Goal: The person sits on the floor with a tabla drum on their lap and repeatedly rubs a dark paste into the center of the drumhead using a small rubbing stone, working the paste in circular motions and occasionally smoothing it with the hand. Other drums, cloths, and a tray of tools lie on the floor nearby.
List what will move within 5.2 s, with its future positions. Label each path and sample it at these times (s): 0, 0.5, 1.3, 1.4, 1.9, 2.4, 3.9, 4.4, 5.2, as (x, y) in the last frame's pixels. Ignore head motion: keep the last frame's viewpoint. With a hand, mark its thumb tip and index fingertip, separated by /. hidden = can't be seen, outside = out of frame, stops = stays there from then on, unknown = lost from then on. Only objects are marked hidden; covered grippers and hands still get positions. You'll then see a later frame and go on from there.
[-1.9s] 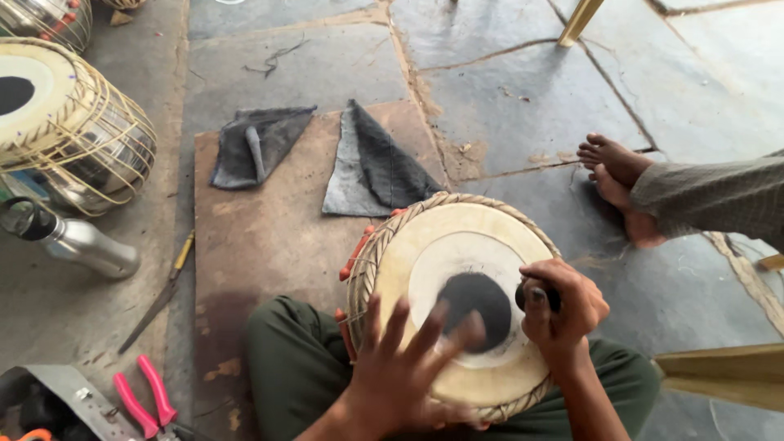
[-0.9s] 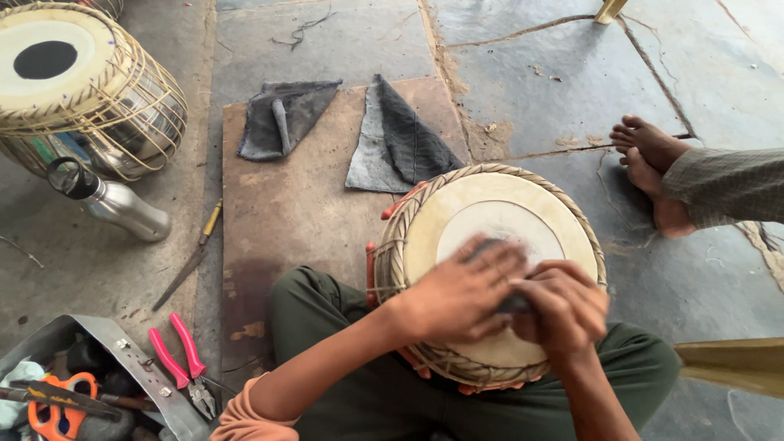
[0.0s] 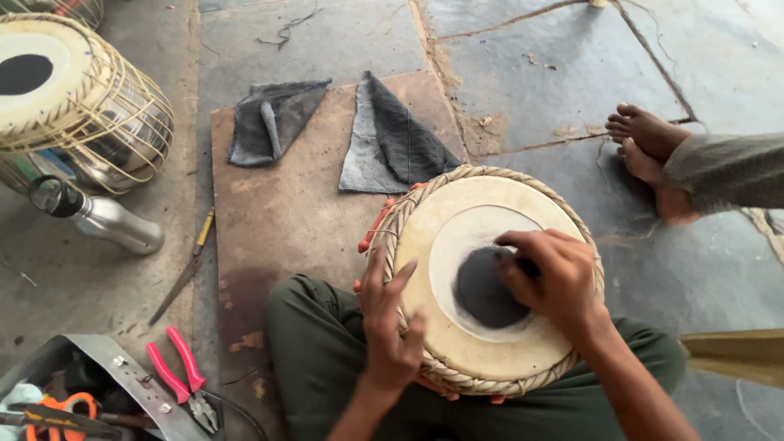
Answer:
tabla drum with orange pegs: (485, 282) (482, 277) (499, 269) (504, 266) (500, 271) (493, 270) (500, 268) (500, 265) (506, 271)
small dark rubbing stone: (524, 266) (501, 255) (515, 215) (491, 273) (507, 235) (526, 173) (540, 170) (541, 170) (553, 169)
left hand: (430, 311)/(425, 265) (424, 333)/(405, 284) (491, 331)/(442, 282) (496, 331)/(443, 282) (497, 332)/(440, 281) (476, 326)/(418, 273) (518, 335)/(439, 287) (532, 345)/(447, 296) (534, 343)/(449, 293)
right hand: (505, 271)/(504, 254) (482, 256)/(476, 230) (500, 205)/(506, 193) (481, 238)/(480, 216) (488, 226)/(495, 211) (478, 194)/(486, 171) (508, 178)/(515, 170) (508, 180)/(519, 167) (514, 170)/(527, 157)

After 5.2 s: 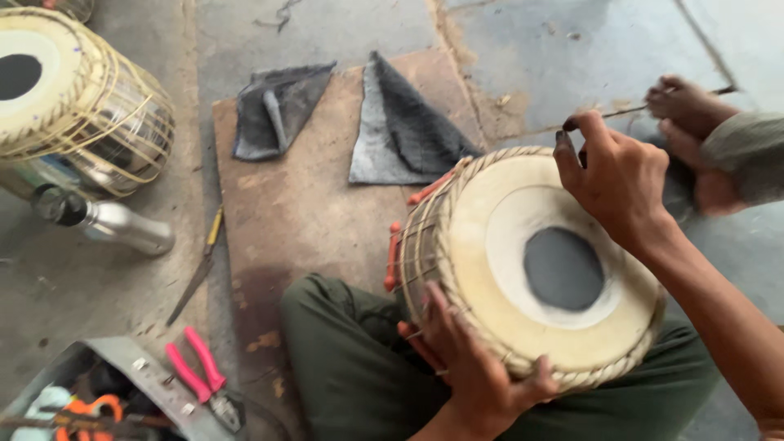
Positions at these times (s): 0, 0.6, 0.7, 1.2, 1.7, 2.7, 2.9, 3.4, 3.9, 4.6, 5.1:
tabla drum with orange pegs: (534, 272) (535, 262) (533, 268) (527, 258) (529, 247) (511, 270) (508, 275) (500, 287) (500, 291) (509, 299) (507, 294)
small dark rubbing stone: (586, 156) (528, 284) (527, 271) (522, 210) (531, 251) (593, 159) (585, 172) (558, 276) (530, 305) (488, 305) (538, 259)
left hand: (565, 347)/(473, 298) (551, 338)/(460, 280) (546, 339)/(459, 278) (529, 324)/(445, 274) (539, 314)/(453, 254) (504, 349)/(435, 298) (474, 345)/(425, 291) (411, 296)/(429, 241) (440, 246)/(436, 205) (480, 274)/(447, 190) (485, 266)/(451, 179)
right hand: (541, 157)/(556, 143) (524, 245)/(517, 222) (540, 211)/(534, 188) (519, 202)/(516, 188) (509, 230)/(511, 199) (585, 142)/(581, 147) (582, 160)/(569, 166) (538, 270)/(532, 256) (507, 304)/(505, 283) (462, 319)/(469, 296) (502, 289)/(502, 276)

